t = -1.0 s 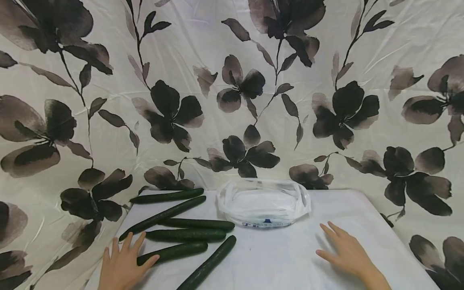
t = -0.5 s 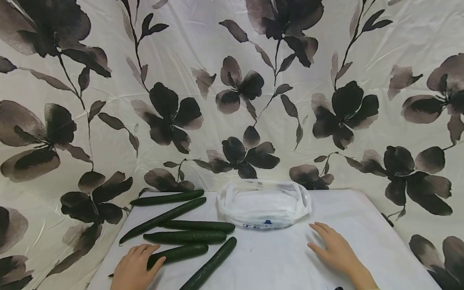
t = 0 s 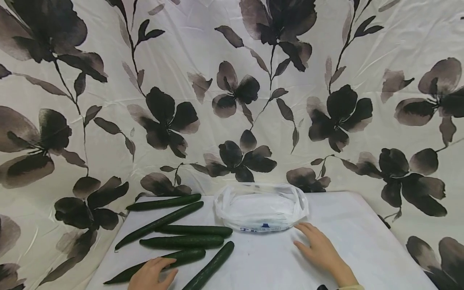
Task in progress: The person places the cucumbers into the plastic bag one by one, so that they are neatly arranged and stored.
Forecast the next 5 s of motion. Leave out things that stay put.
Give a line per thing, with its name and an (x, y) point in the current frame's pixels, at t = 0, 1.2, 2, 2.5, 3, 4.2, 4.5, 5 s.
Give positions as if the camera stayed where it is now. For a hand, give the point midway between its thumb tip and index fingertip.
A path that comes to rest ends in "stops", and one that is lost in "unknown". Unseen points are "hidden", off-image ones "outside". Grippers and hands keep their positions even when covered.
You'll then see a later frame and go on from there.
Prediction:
dark green cucumber: (208, 270) (208, 270) (205, 270) (204, 271) (203, 268) (191, 234) (190, 221) (193, 214)
left hand: (174, 264) (198, 270) (209, 265) (205, 265) (203, 261) (193, 228) (192, 218) (194, 211)
right hand: (287, 232) (278, 200) (282, 197) (280, 201) (278, 204) (277, 207) (278, 208) (282, 208)

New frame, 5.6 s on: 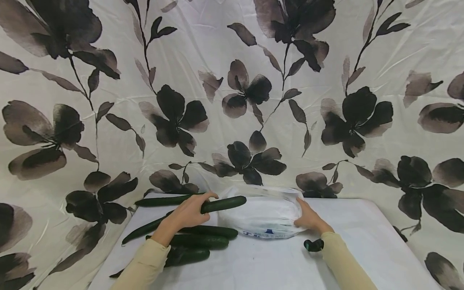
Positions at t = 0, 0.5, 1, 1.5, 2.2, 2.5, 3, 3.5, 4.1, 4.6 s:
dark green cucumber: (209, 207) (219, 206) (228, 205) (236, 203) (249, 196) (253, 196) (258, 195) (261, 197) (260, 199) (260, 201)
left hand: (208, 205) (219, 204) (228, 204) (235, 202) (248, 196) (252, 195) (256, 195) (260, 197) (258, 199) (258, 200)

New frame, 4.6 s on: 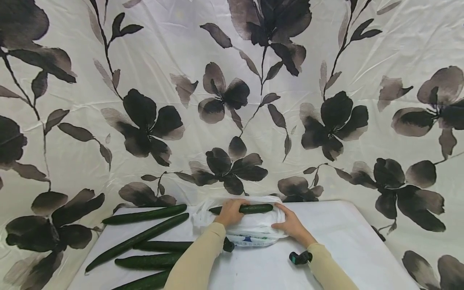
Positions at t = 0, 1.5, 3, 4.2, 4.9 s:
dark green cucumber: (139, 284) (139, 284) (136, 286) (152, 259) (181, 238)
left hand: (240, 207) (190, 247) (149, 283) (164, 254) (191, 236)

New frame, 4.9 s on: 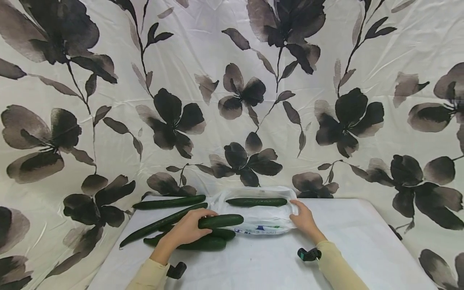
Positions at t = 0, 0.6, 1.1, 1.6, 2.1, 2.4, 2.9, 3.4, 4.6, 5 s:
dark green cucumber: (201, 223) (219, 213) (233, 206) (249, 200) (254, 200) (256, 201) (256, 203) (255, 206) stops
left hand: (210, 222) (225, 213) (239, 205) (252, 201) (259, 201) (261, 202) (260, 202) (259, 206) (256, 204) (250, 204)

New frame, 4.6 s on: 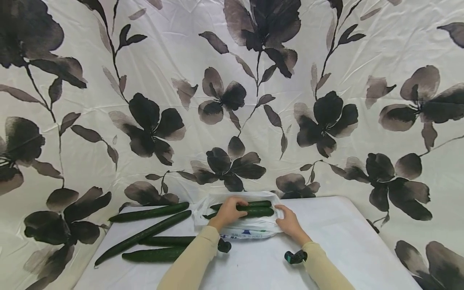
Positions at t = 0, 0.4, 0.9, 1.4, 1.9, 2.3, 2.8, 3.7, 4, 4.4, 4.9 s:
left hand: (241, 208) (235, 208) (228, 212) (222, 218) (218, 222) (215, 226) (207, 231) (194, 238) (191, 240) (183, 243) (172, 250)

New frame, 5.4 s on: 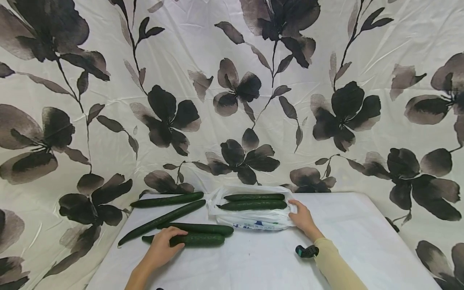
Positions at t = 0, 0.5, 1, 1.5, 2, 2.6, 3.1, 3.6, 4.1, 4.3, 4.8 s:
dark green cucumber: (183, 240) (183, 240) (183, 240) (182, 243) (183, 235) (192, 229) (199, 223) (211, 214) (225, 209) (231, 208) (238, 206)
left hand: (182, 237) (184, 238) (180, 239) (180, 241) (182, 234) (191, 227) (198, 221) (209, 213) (220, 207) (225, 207) (233, 205)

